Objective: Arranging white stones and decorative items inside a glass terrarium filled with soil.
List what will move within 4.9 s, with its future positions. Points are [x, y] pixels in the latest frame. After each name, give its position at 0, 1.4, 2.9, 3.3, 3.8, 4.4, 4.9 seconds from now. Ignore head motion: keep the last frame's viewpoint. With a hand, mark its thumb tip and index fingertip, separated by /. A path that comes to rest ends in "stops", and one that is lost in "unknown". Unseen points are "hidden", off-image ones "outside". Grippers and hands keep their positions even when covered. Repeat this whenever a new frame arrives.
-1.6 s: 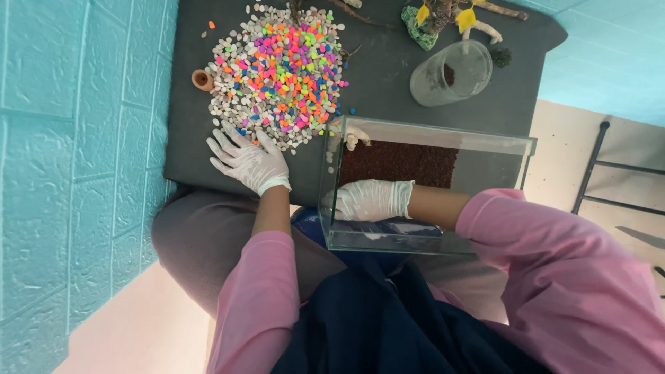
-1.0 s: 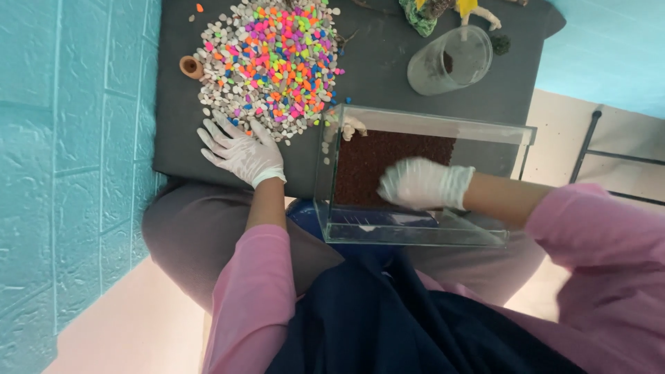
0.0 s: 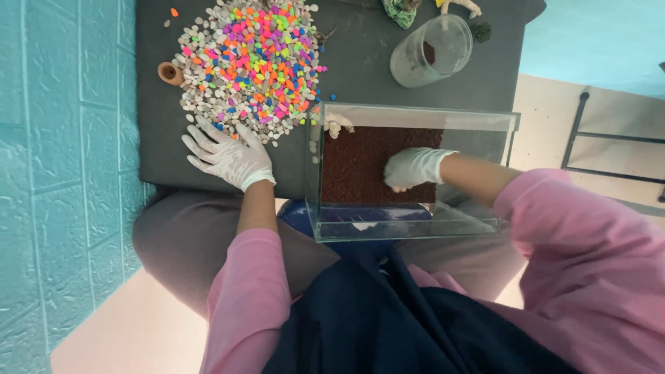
right hand: [393, 189]/[400, 194] [320, 162]/[338, 162] [319, 161]/[332, 158] [320, 158]/[328, 154] [320, 154]/[326, 154] [322, 151]/[332, 154] [321, 151]/[337, 156]

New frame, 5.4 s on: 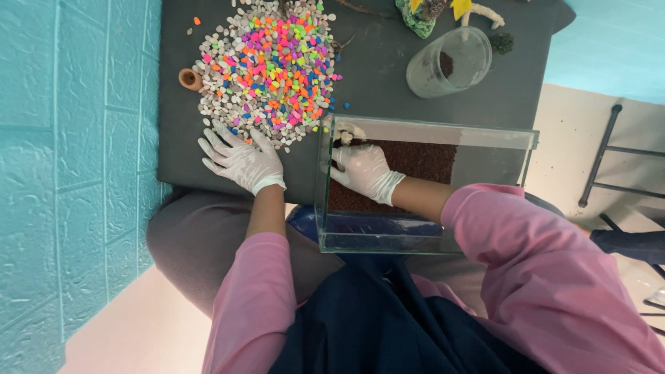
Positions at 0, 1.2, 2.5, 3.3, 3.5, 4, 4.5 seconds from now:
small white stone: [335, 164] hidden hidden [316, 161] stops
left hand: [255, 130]/[214, 123] [254, 129]/[214, 121] [254, 126]/[213, 119] [252, 124]/[213, 116] [249, 124]/[208, 116] [239, 132]/[199, 124] [215, 113]/[205, 101]
right hand: [325, 163]/[344, 167] [348, 173]/[357, 172] [420, 161]/[431, 162] [385, 164]/[391, 168] [421, 163]/[424, 164] [588, 138]/[581, 129] [453, 131]/[469, 124]

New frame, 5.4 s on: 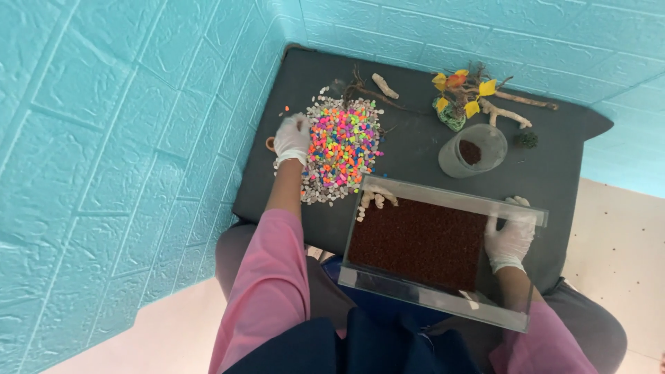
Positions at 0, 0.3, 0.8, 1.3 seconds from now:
left hand: [307, 121]/[304, 122] [295, 117]/[298, 109] [284, 174]/[282, 170] [283, 164]/[282, 154]

